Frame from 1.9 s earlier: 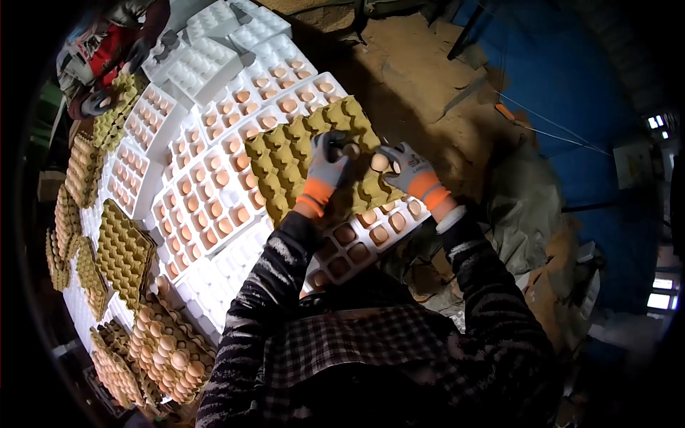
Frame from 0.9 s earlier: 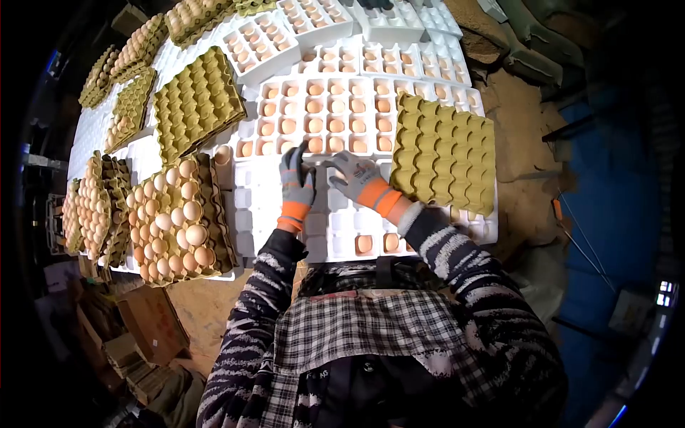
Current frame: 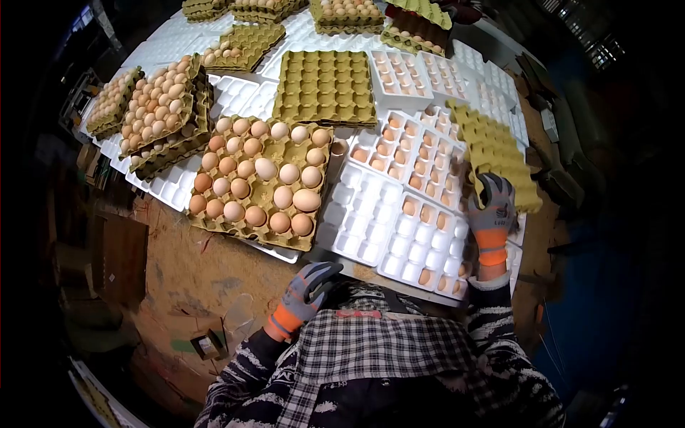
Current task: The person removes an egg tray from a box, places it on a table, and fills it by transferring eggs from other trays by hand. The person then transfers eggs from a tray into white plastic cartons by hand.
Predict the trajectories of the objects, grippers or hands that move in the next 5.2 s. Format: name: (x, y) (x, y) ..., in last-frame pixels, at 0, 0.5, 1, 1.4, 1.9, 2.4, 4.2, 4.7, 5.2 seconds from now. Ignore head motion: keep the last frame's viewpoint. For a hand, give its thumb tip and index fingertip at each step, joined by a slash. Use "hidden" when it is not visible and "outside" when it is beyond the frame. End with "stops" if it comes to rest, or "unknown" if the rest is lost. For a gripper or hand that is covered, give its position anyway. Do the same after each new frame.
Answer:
yellow-green pulp egg tray: (493, 156) (324, 82) stops
handful of brown eggs: (279, 223) (279, 223) (277, 224) (276, 195) (275, 164) (359, 212) hidden hidden hidden
handful of brown eggs: (305, 211) (305, 211) (304, 203) (303, 224) (309, 164) (438, 219) hidden hidden hidden
left hand: (329, 288)/(338, 267) (291, 299)/(294, 280) (276, 237)/(280, 213) (281, 207)/(288, 188) (282, 178)/(291, 158) (364, 231)/(365, 204) (436, 234)/(442, 219) unknown
right hand: (475, 195)/(482, 176) (359, 115)/(347, 111) (308, 212)/(299, 196) (302, 236)/(311, 212) (310, 179)/(302, 174) (437, 234)/(443, 213) (510, 362)/(512, 358) unknown

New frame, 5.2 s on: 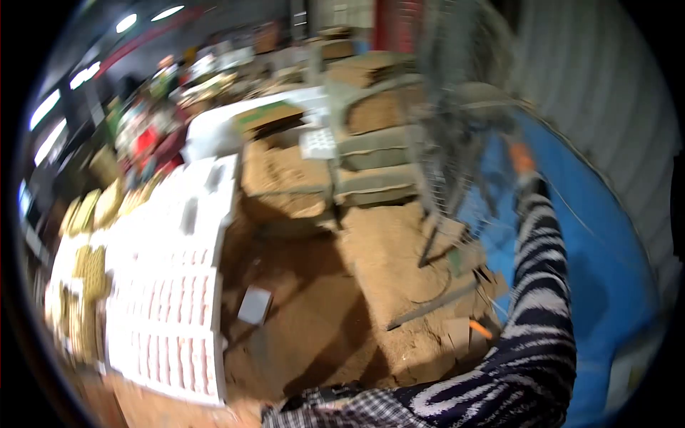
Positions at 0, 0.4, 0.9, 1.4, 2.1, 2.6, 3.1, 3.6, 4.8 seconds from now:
handful of brown eggs: hidden hidden hidden hidden (74, 347) (68, 325) (71, 308) (74, 327) hidden
handful of brown eggs: hidden hidden hidden hidden (81, 313) (83, 308) (80, 309) (115, 359) hidden
left hand: (206, 427)/(188, 419) outside outside outside (77, 353)/(73, 342) (69, 330)/(68, 322) (71, 313)/(70, 304) (75, 333)/(73, 324) (63, 331)/(61, 321)
right hand: (507, 143)/(505, 130) (482, 140)/(479, 126) (415, 309)/(425, 295) (124, 363)/(114, 350) (83, 322)/(83, 316) (83, 315)/(84, 304) (79, 313)/(81, 304) (114, 364)/(116, 355) (101, 344)/(100, 340)

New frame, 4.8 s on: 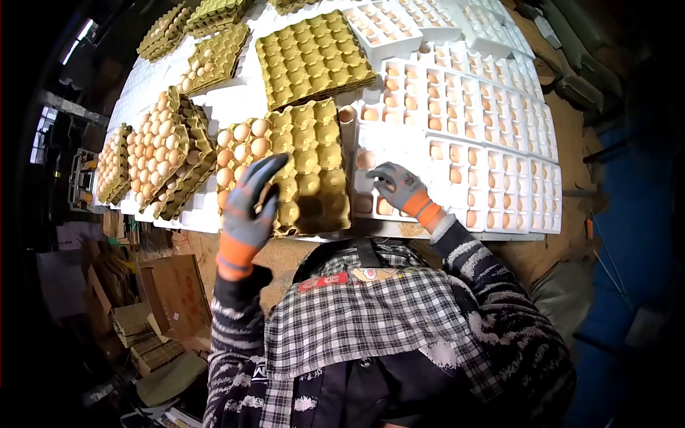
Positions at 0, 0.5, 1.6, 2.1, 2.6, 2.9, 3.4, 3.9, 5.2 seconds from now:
handful of brown eggs: hidden (225, 225) (220, 199) (353, 158) (375, 133) hidden hidden hidden hidden
handful of brown eggs: hidden (252, 217) (232, 184) (393, 160) hidden hidden hidden hidden hidden
handful of brown eggs: hidden hidden hidden hidden hidden hidden (237, 169) (212, 179) (444, 192)
handful of brown eggs: hidden hidden hidden hidden hidden hidden hidden (262, 145) (465, 202)
left hand: (273, 191)/(283, 156) (228, 237)/(226, 217) (221, 210)/(214, 189) (348, 181)/(362, 155) (378, 135)/(381, 132) (400, 126)/(399, 110) (235, 174)/(240, 151) (212, 194)/(209, 171) (440, 203)/(453, 185)
right hand: (379, 185)/(370, 176) (262, 227)/(255, 208) (240, 196)/(229, 191) (400, 164)/(398, 149) (408, 157)/(403, 152) (411, 128)/(412, 118) (306, 123)/(300, 101) (249, 163)/(248, 142) (462, 207)/(464, 193)

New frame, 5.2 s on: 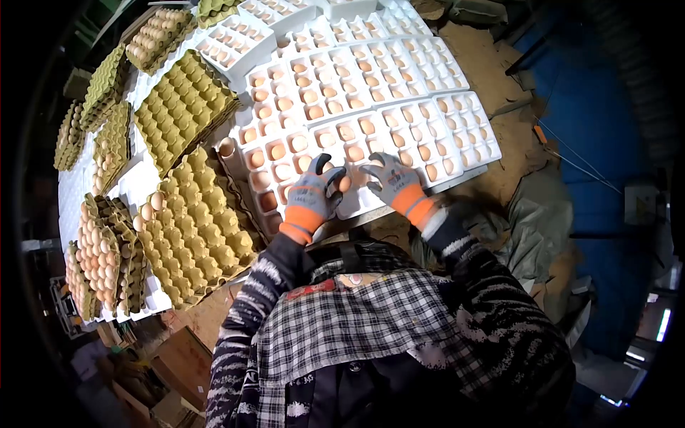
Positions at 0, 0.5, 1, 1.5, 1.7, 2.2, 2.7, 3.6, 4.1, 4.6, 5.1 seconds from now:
yellow-green pulp egg tray: (196, 227) (196, 227) (196, 227) (196, 227) (196, 227) (190, 231) (225, 208) (320, 139) (320, 139) (320, 139) (302, 126)
handful of brown eggs: (337, 181) (340, 200) (218, 263) (132, 294) hidden hidden hidden hidden hidden hidden hidden
handful of brown eggs: (370, 178) (352, 151) hidden hidden hidden hidden hidden hidden hidden hidden hidden
brown egg: (139, 223) (139, 223) (139, 223) (139, 223) (139, 223) (139, 223) (148, 189) (259, 102) (181, 249) (215, 272) (221, 270)
pair of brown eggs: (152, 207) (152, 207) (152, 207) (152, 207) (152, 207) (149, 208) (172, 170) (287, 88) (255, 103) (229, 268) (241, 264)
left hand: (338, 193)/(343, 169) (346, 207)/(343, 175) (211, 260)/(210, 229) (139, 296)/(125, 285) (169, 284)/(158, 268) (142, 260)/(159, 244) (148, 242)/(165, 224) (255, 114)/(261, 94) (179, 257)/(166, 240) (219, 284)/(205, 261) (217, 281)/(209, 264)
right hand: (369, 184)/(365, 169) (346, 161)/(339, 140) (239, 152)/(225, 139) (231, 145)/(225, 132) (200, 153)/(190, 132) (212, 210)/(209, 189) (276, 180)/(273, 154) (300, 85)/(292, 67) (245, 117)/(237, 96) (227, 280)/(218, 269) (251, 189)/(249, 156)

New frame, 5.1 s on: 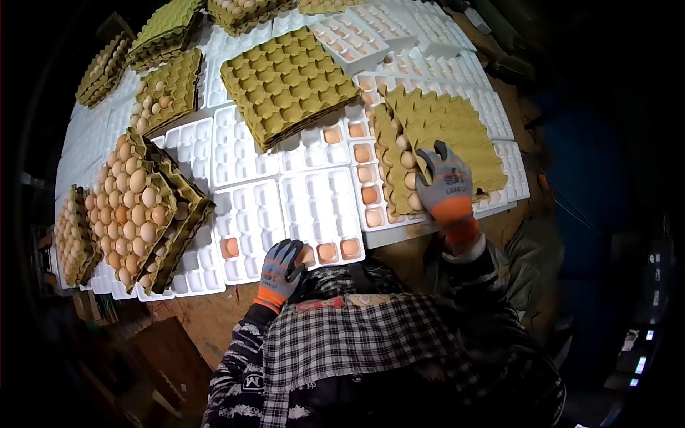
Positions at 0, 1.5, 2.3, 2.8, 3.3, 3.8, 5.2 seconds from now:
yellow-green pulp egg tray: (444, 139) (287, 83) stops
handful of brown eggs: hidden (406, 182) (368, 160) (302, 230) hidden hidden hidden
handful of brown eggs: hidden (467, 178) (422, 173) (326, 230) hidden hidden hidden
handful of brown eggs: hidden hidden hidden hidden hidden (400, 121) (293, 160)
handful of brown eggs: hidden hidden hidden hidden hidden (435, 121) (322, 156)
left hand: (301, 267)/(298, 246) (414, 187)/(411, 162) (379, 170)/(365, 149) (300, 227)/(298, 203) (342, 186)/(338, 164) (404, 130)/(401, 108) (305, 156)/(300, 133)
right hand: (415, 176)/(420, 148) (457, 185)/(458, 166) (420, 189)/(416, 164) (329, 239)/(316, 226) (428, 148)/(426, 129) (433, 129)/(432, 111) (318, 165)/(314, 147)

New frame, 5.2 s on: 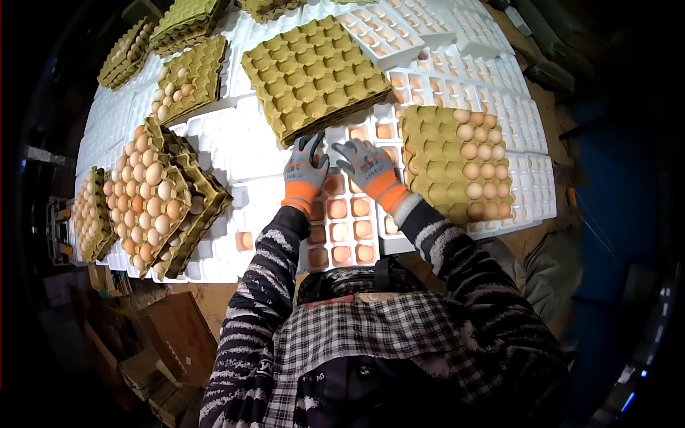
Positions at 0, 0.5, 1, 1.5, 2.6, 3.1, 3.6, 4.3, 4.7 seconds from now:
handful of brown eggs: hidden hidden (484, 190) (474, 166) (261, 264) hidden hidden hidden hidden
handful of brown eggs: hidden (504, 198) (494, 191) (490, 168) (282, 261) hidden hidden hidden hidden
handful of brown eggs: hidden hidden hidden hidden hidden hidden (478, 153) (462, 105) (453, 107)
handful of brown eggs: hidden hidden hidden hidden hidden hidden (507, 148) (476, 116) (497, 114)
left hand: (326, 158)/(322, 133) (443, 193)/(449, 167) (477, 199)/(483, 182) (471, 180)/(476, 162) (263, 278)/(266, 260) (246, 256)/(245, 240) (473, 166)/(479, 140) (470, 115)/(464, 95) (456, 124)/(452, 100)
right hand: (340, 167)/(337, 148) (504, 205)/(504, 186) (495, 204)/(496, 185) (492, 169)/(490, 158) (284, 266)/(275, 249) (374, 185)/(369, 162) (504, 155)/(507, 140) (480, 115)/(474, 109) (495, 116)/(496, 107)

